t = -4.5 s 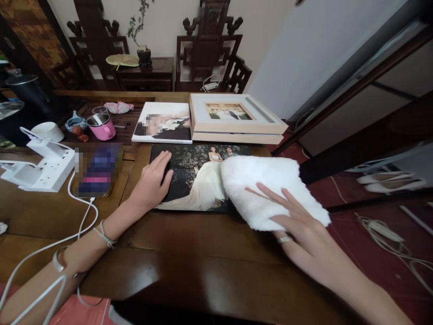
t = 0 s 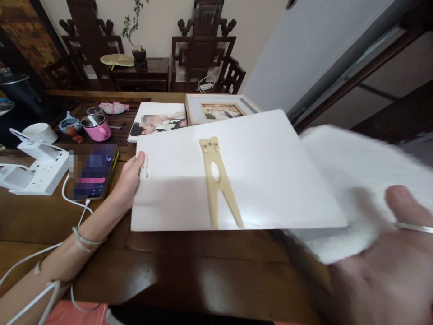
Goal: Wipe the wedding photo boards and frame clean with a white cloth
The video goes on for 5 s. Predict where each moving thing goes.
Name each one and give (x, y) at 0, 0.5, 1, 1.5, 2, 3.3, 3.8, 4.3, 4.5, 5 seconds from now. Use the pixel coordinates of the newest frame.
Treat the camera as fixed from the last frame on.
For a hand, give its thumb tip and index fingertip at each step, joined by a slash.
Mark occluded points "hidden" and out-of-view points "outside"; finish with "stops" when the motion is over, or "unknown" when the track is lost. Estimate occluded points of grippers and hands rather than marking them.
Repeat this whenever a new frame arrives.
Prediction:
fluffy white cloth: hidden (281, 182) (260, 180) (245, 172) (254, 194) (238, 157) (256, 197) (248, 177) (263, 212) (231, 163)
large wedding photo board with stand: (223, 176) (212, 187) (208, 185) (206, 187) (206, 188) (207, 181) stops
left hand: (147, 150)/(156, 156) (155, 153)/(159, 161) (165, 157)/(161, 160) (172, 172)/(157, 169) (169, 174)/(171, 161) (165, 175)/(165, 160) (157, 168)/(160, 155) (165, 172)/(166, 158) (157, 166)/(159, 153) (167, 170)/(168, 158)

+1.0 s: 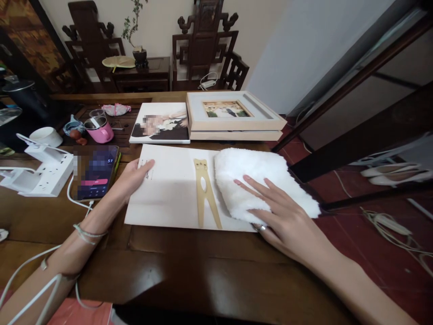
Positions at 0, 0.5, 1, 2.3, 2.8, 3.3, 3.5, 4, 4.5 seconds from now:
fluffy white cloth: (260, 182) (244, 173) (254, 197) (237, 157) (255, 201) (247, 179) (262, 219) (228, 164) (222, 176)
left hand: (158, 159)/(156, 162) (167, 174)/(152, 171) (164, 176)/(167, 163) (160, 178)/(161, 162) (152, 171)/(156, 157) (160, 174)/(162, 160) (152, 169)/(154, 155) (162, 173)/(164, 159) (161, 178)/(166, 163)
right hand: (264, 216)/(245, 221) (246, 202)/(227, 203) (260, 235)/(241, 241) (229, 179)/(218, 178) (268, 240)/(239, 241) (246, 209)/(228, 210) (282, 266)/(241, 264) (216, 188)/(202, 186) (220, 205)/(196, 199)

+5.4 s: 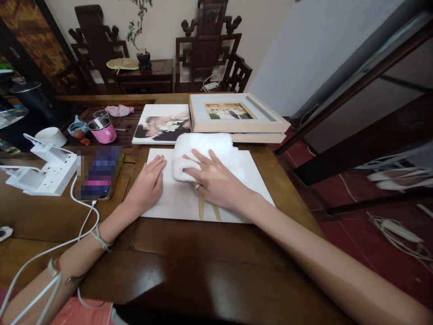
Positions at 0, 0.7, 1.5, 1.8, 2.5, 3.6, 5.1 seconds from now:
fluffy white cloth: (206, 158) (203, 160) (199, 156) (189, 190) (185, 146) (239, 156) (243, 182)
left hand: (162, 173)/(168, 163) (159, 172)/(166, 161) (155, 167)/(163, 155) (147, 151)/(155, 144) (163, 170)/(170, 161) (159, 174)/(166, 163) (157, 173)/(164, 162)
right hand: (199, 184)/(183, 174) (196, 187)/(179, 178) (189, 183)/(174, 174) (182, 230)/(163, 221) (172, 152)/(169, 159) (232, 176)/(223, 179) (231, 185)/(246, 199)

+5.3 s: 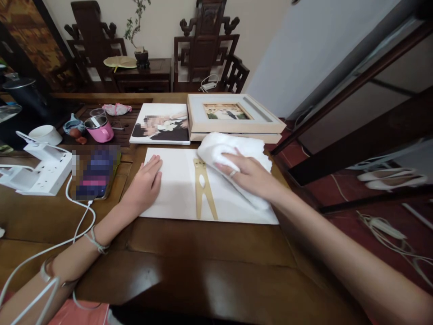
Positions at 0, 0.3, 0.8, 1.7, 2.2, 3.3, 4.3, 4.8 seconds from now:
fluffy white cloth: (234, 161) (237, 206) (218, 156) (202, 169) (198, 163) (185, 174) (195, 145) (249, 200)
left hand: (160, 173)/(167, 162) (156, 170)/(163, 159) (160, 172)/(165, 161) (158, 173)/(165, 161) (155, 171)/(163, 159) (148, 153)/(153, 146) (162, 175)/(171, 165) (156, 172)/(161, 160)
right hand: (219, 166)/(213, 169) (243, 246)/(217, 250) (205, 174)/(193, 175) (194, 202)/(176, 192) (191, 191)/(174, 181) (172, 204)/(159, 197) (184, 150)/(179, 156) (259, 232)/(248, 243)

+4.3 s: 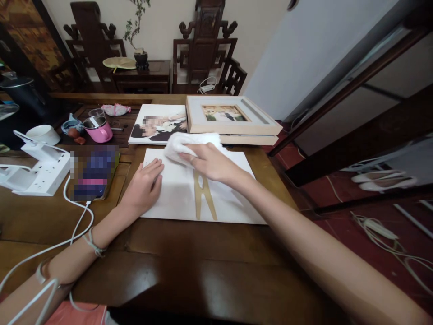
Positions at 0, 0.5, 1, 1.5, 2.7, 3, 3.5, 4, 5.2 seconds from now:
fluffy white cloth: (194, 148) (244, 201) (234, 160) (240, 192) (237, 164) (255, 214) (221, 161) (205, 188) (201, 157)
left hand: (161, 176)/(170, 167) (155, 174)/(160, 162) (158, 178)/(165, 165) (155, 176)/(163, 163) (159, 177)/(163, 165) (153, 172)/(159, 160) (161, 177)/(165, 165) (159, 175)/(164, 163) (162, 176)/(168, 164)
right hand: (183, 153)/(178, 158) (253, 232)/(243, 243) (226, 179)/(221, 183) (244, 226)/(239, 223) (234, 191)/(222, 192) (278, 255)/(246, 252) (208, 183)/(196, 178) (219, 222)/(192, 221) (190, 182)/(177, 171)

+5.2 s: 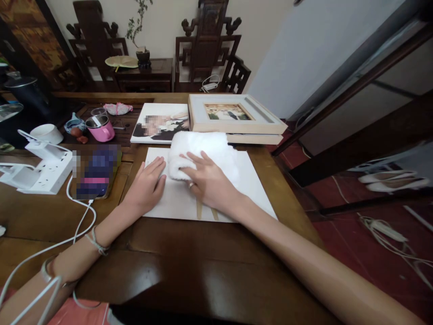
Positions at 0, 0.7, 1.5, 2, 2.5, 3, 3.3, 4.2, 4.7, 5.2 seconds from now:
fluffy white cloth: (202, 158) (195, 172) (202, 168) (191, 215) (189, 151) (238, 162) (249, 205) (255, 210) (246, 163) (246, 199)
left hand: (163, 176)/(169, 164) (160, 178)/(167, 164) (158, 167)/(163, 158) (144, 154)/(153, 146) (164, 176)/(170, 161) (159, 178)/(163, 165) (153, 173)/(157, 160) (153, 173)/(159, 159) (157, 178)/(161, 165) (154, 175)/(159, 162)
right hand: (192, 183)/(178, 172) (202, 198)/(183, 195) (198, 196)/(179, 187) (198, 261)/(171, 254) (170, 161)/(163, 161) (232, 179)/(224, 183) (263, 239)/(251, 249) (272, 241)/(261, 243) (235, 184)/(227, 185) (257, 222)/(257, 228)

